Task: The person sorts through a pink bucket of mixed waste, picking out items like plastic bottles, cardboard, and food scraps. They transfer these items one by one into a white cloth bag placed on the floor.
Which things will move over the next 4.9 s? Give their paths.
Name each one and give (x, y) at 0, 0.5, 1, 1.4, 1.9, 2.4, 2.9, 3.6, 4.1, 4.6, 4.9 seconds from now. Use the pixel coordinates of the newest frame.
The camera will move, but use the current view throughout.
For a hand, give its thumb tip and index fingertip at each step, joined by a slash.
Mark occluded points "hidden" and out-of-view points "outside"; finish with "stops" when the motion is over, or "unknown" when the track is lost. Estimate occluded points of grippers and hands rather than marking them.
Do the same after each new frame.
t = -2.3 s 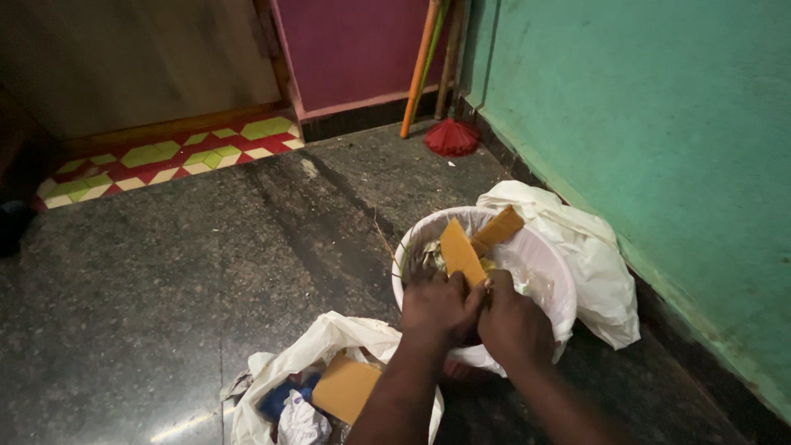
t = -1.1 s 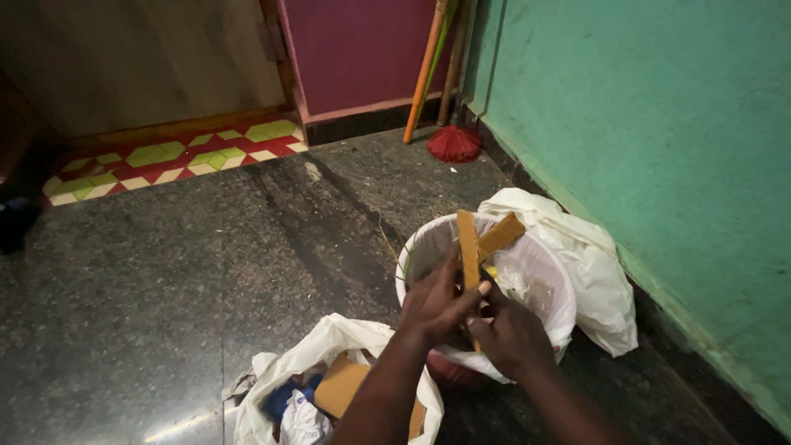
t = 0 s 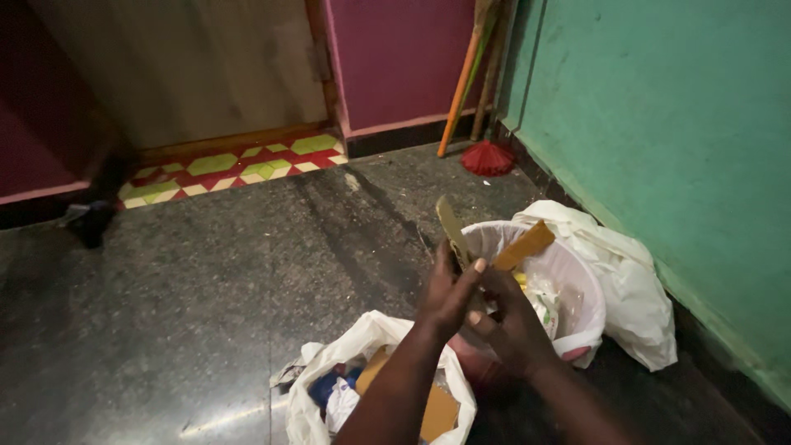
folded brown cardboard piece: (460, 247) (386, 298) (353, 352) (355, 372) (362, 389) (381, 409) (388, 405) (388, 409) (389, 417) (399, 423) (411, 438)
white cloth bag: (377, 386) (377, 386) (377, 386) (377, 386) (377, 386) (381, 418) (390, 419) stops
left hand: (480, 265)/(455, 232) (403, 310)/(381, 279) (357, 355)/(351, 336) (357, 381)/(361, 372) (341, 374)/(352, 372) (342, 371)/(315, 366) (361, 428)/(345, 393) outside/(342, 397) (377, 435)/(343, 394) outside/(393, 422) (396, 416)/(390, 413)
right hand: (474, 317)/(479, 268) (402, 370)/(406, 312) (374, 409)/(372, 367) (377, 436)/(374, 381) outside/(376, 378) outside/(395, 401) outside/(398, 402) outside/(399, 403) outside/(413, 400) outside (414, 432)/(413, 404)

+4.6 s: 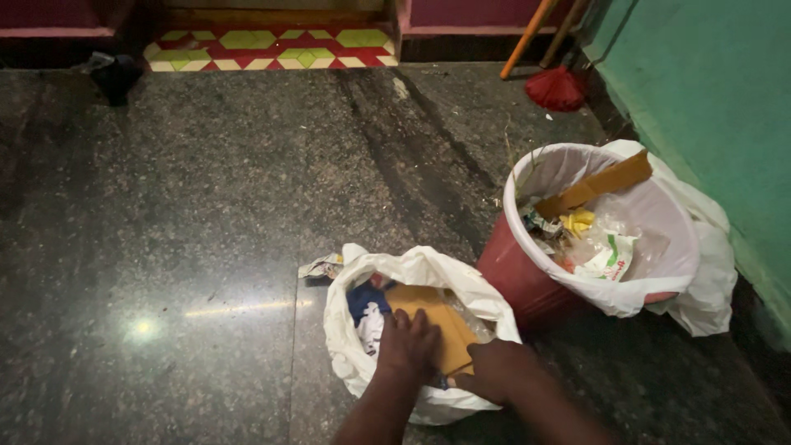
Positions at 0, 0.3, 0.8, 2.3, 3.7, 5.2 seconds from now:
folded brown cardboard piece: (442, 328) (489, 274) stops
bunch of green plant stems: (529, 216) (529, 216) (529, 216) (529, 216) (535, 173) (509, 175)
white wrapper with green and red print: (609, 256) (609, 256) (609, 256) (597, 223) hidden (610, 249)
left hand: (432, 365)/(433, 326) (444, 320)/(437, 316) (525, 257)/(519, 248) (590, 247)/(576, 218) (580, 238)/(575, 224) (609, 209)/(582, 193)
right hand: (454, 386)/(476, 366) (468, 336)/(468, 310) (534, 264)/(534, 238) (585, 237)/(591, 226) (552, 265)/(551, 259) (559, 243)/(559, 231)

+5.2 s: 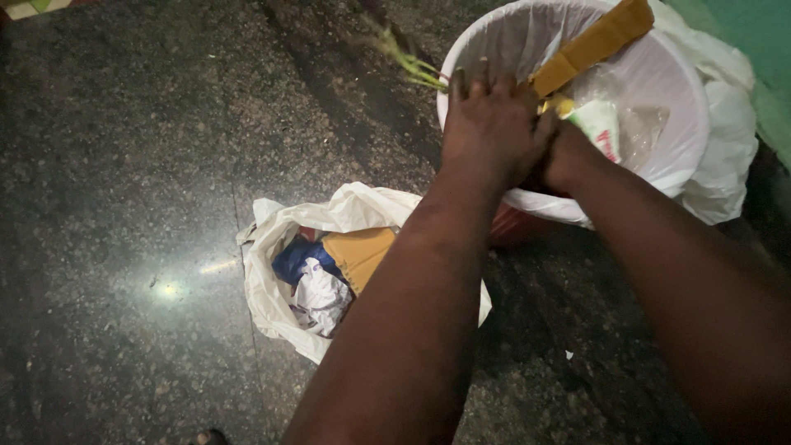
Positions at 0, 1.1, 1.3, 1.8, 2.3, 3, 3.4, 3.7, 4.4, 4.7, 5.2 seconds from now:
bunch of green plant stems: (433, 80) (556, 106) (555, 107) (549, 106) (552, 80) (572, 94) (589, 91) (573, 101) (539, 73) (542, 71) (547, 74)
left hand: (558, 111)/(526, 91) (548, 158)/(528, 63) (551, 159)/(521, 84) (541, 105)/(517, 85) (538, 105)/(523, 94) (579, 137)/(524, 36) (532, 118)/(533, 87) (528, 119)/(533, 80) (527, 104)/(529, 65) (536, 91)/(526, 68) (514, 82)/(517, 52)
right hand: (514, 160)/(516, 143) (630, 33)/(567, 45) (617, 56)/(566, 55) (578, 79)/(572, 92) (533, 70)/(531, 64) (634, 48)/(661, 23) (649, 45)/(667, 31) (628, 44)/(653, 15) (554, 73)/(550, 43) (531, 84)/(539, 54) (527, 76)/(544, 62)

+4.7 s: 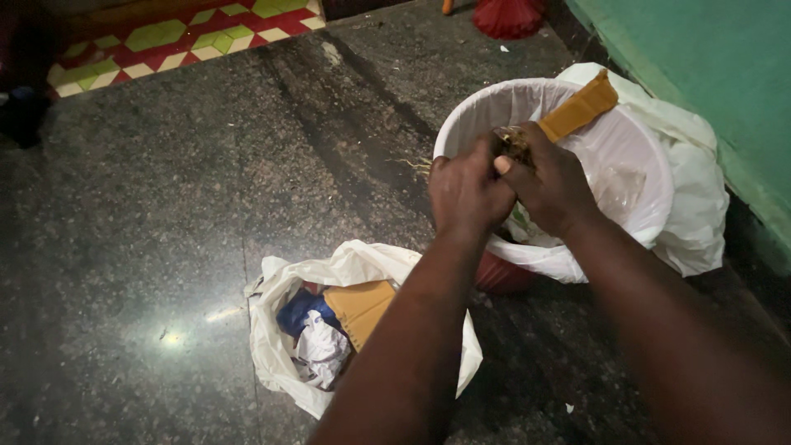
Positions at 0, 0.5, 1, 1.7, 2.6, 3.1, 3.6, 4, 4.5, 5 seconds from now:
bunch of green plant stems: (512, 148) (516, 151) (538, 135) (530, 146) (516, 116) (393, 130) (345, 236) (342, 293) (337, 316) (342, 316)
white cloth bag: (363, 331) (363, 331) (363, 331) (363, 331) (363, 331) (363, 331) (363, 331) (363, 331) (386, 339) (374, 342)
left hand: (508, 165)/(498, 145) (489, 158)/(489, 135) (495, 150)/(483, 133) (520, 172)/(505, 180) (517, 165)/(480, 104) (376, 154)/(398, 142) (318, 256)/(322, 252) (316, 299)/(256, 266) (313, 290)/(300, 285) (274, 273)/(268, 269)
right hand: (501, 161)/(508, 136) (499, 154)/(513, 141) (548, 124)/(561, 122) (525, 133)/(532, 135) (547, 90)/(519, 93) (394, 121)/(396, 92) (337, 243)/(358, 218) (336, 301)/(346, 258) (313, 364)/(316, 311) (325, 371)/(314, 324)

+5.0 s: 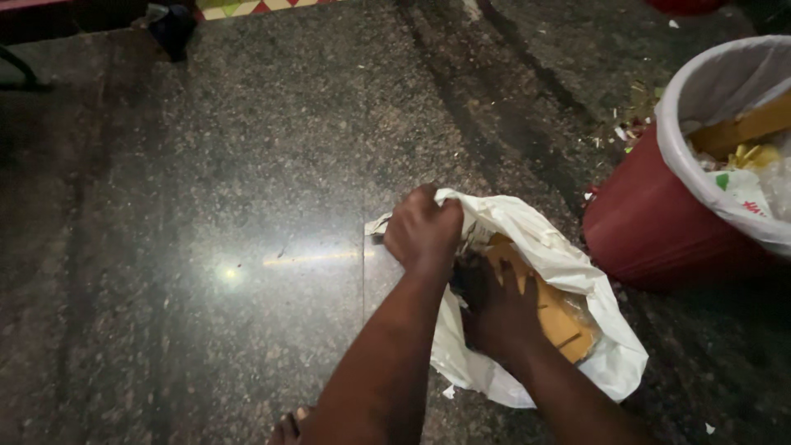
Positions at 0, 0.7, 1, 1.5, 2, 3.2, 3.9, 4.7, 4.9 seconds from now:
white wrapper with green and red print: (742, 193) (742, 193) (742, 193) (742, 193) (742, 193) (754, 183) outside (783, 124) outside
white cloth bag: (529, 299) (498, 280) stops
left hand: (449, 202)/(437, 199) (492, 240)/(459, 177) (534, 244)/(534, 218) (711, 177)/(719, 142) outside (716, 181)/(713, 168) outside/(783, 93) (751, 160)/(723, 142) (751, 142)/(737, 110)
right hand: (465, 318)/(458, 269) (500, 294)/(509, 235) (539, 286)/(545, 234) (738, 214)/(752, 159) outside (768, 196)/(755, 169) outside outside outside

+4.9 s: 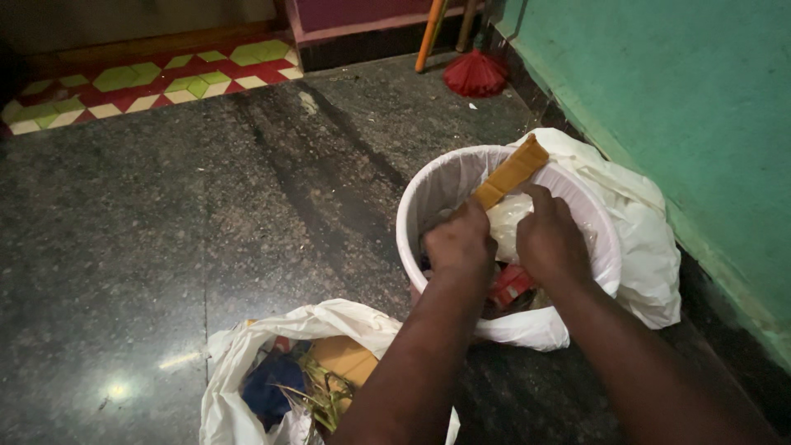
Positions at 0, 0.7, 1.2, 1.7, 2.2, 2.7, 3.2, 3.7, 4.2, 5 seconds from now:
white wrapper with green and red print: (507, 222) (504, 266) (503, 275) (515, 236) (498, 216) (492, 273) (485, 329) (500, 348) (519, 373) (479, 351)
pink bucket with white liner: (508, 247) (508, 247) (508, 247) (508, 247) (508, 247) (508, 247) (524, 302) (543, 365) (559, 395) (556, 382)
left hand: (488, 238)/(475, 212) (483, 255)/(481, 239) (485, 280)/(481, 253) (504, 245)/(498, 222) (493, 190)/(482, 192) (503, 266)/(484, 229) (478, 292)/(482, 272) (502, 399)/(495, 376) (513, 438)/(504, 410) (461, 363)/(424, 297)
right hand: (526, 219)/(525, 191) (508, 288)/(521, 250) (497, 313)/(514, 286) (517, 251)/(530, 225) (491, 275)/(509, 191) (498, 298)/(499, 276) (490, 351)/(497, 341) (511, 409)/(511, 377) (512, 422)/(516, 366) (472, 377)/(532, 307)

